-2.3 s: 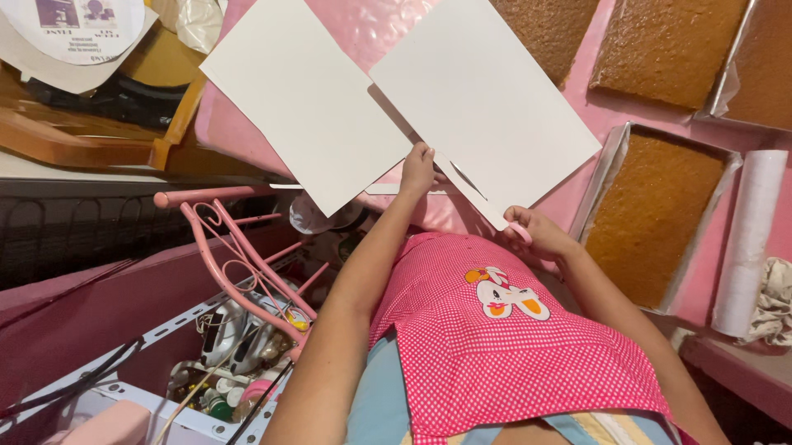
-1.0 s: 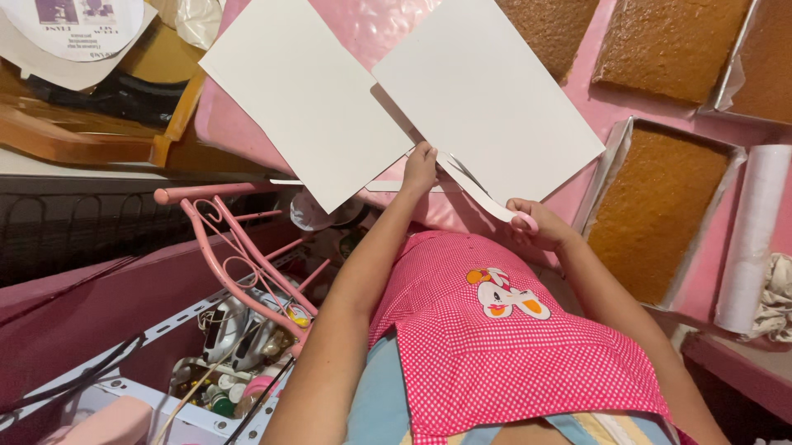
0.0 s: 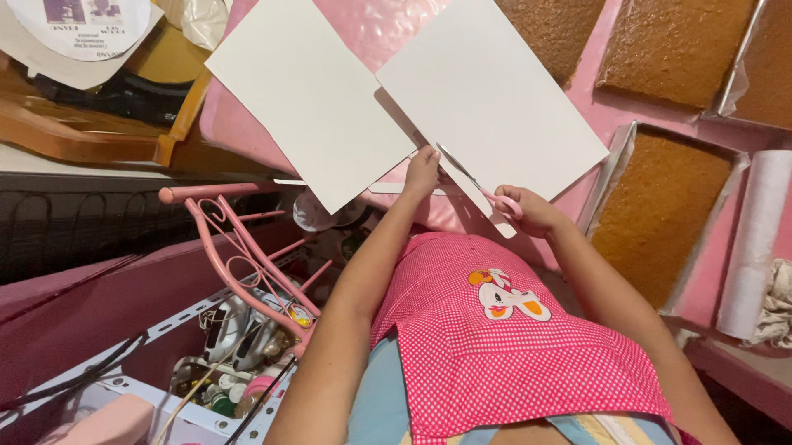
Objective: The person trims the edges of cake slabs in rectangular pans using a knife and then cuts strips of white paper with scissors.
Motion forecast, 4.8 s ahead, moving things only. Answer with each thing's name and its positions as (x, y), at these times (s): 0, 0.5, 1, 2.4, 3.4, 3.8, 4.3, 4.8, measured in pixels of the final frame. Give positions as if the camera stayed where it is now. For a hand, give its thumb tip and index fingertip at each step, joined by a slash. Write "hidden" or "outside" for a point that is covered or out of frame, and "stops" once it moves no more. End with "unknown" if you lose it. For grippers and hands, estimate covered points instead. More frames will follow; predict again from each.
pink-handled scissors: (481, 189) (483, 195) (476, 193) (461, 187) (459, 182) (457, 181) (455, 176) (453, 175)
white paper sheet: (493, 109) (491, 107) (487, 113) (492, 126) (494, 134) (495, 136) stops
white paper strip: (473, 195) (472, 198) (474, 203) (469, 208) (475, 212) stops
left hand: (437, 153)/(444, 160) (435, 153)/(442, 162) (432, 161)/(438, 173) (420, 153)/(426, 161) stops
right hand: (489, 205)/(498, 205) (488, 217)/(503, 212) (485, 204)/(490, 212) (467, 206)/(469, 206) (465, 201)/(469, 201) (465, 199)/(469, 201) (462, 198)/(464, 198) (462, 195)/(464, 196)

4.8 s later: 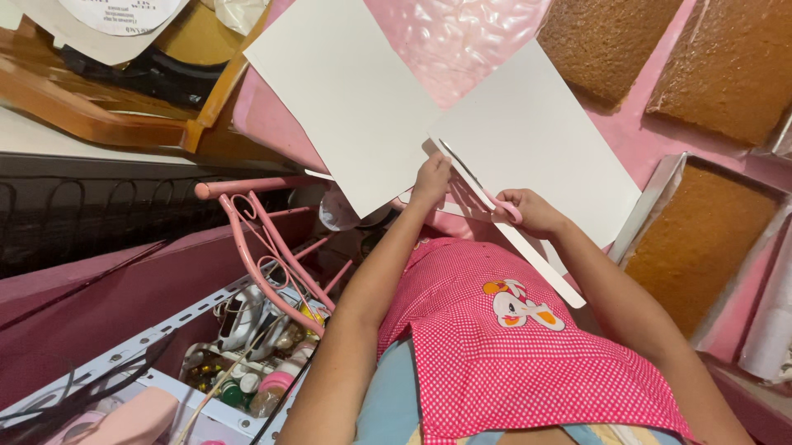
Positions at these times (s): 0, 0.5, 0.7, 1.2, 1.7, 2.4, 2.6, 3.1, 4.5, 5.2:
pink-handled scissors: (484, 189) (478, 187) (473, 183) (472, 186) (524, 168) stops
white paper strip: (507, 230) (511, 233) (509, 233) (513, 233) (502, 228) (515, 214) (525, 223) (506, 198) (454, 181) (411, 122)
left hand: (447, 159)/(452, 168) (440, 151)/(446, 162) (441, 152)/(446, 162) (436, 156)/(442, 165) (431, 156)/(436, 167) (467, 145)/(472, 156) (472, 151)/(477, 163) (474, 198)/(479, 208) (455, 197)/(447, 179) (414, 126)/(401, 113)
right hand: (491, 210)/(492, 211) (485, 205)/(488, 207) (480, 201)/(484, 203) (478, 205)/(482, 205) (532, 207)/(545, 185) (540, 209)/(530, 207) (541, 204)/(530, 222) (512, 199)/(511, 194) (481, 213)/(479, 204) (493, 211)/(494, 200)

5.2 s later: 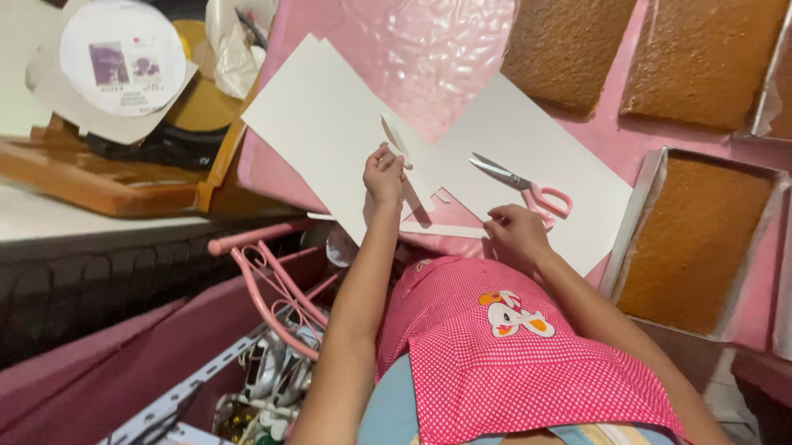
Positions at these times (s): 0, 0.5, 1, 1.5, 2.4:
white paper strip: (400, 155) (419, 120) (402, 64) (396, 47) (396, 47)
left hand: (403, 158)/(389, 148) (421, 129)/(410, 121) (400, 72)/(392, 66) (400, 99)/(387, 83) (449, 168)/(429, 143)
right hand: (488, 226)/(488, 215) (488, 188)/(487, 180) (510, 173)/(513, 171) (533, 181)/(538, 174) (529, 210)/(535, 187)

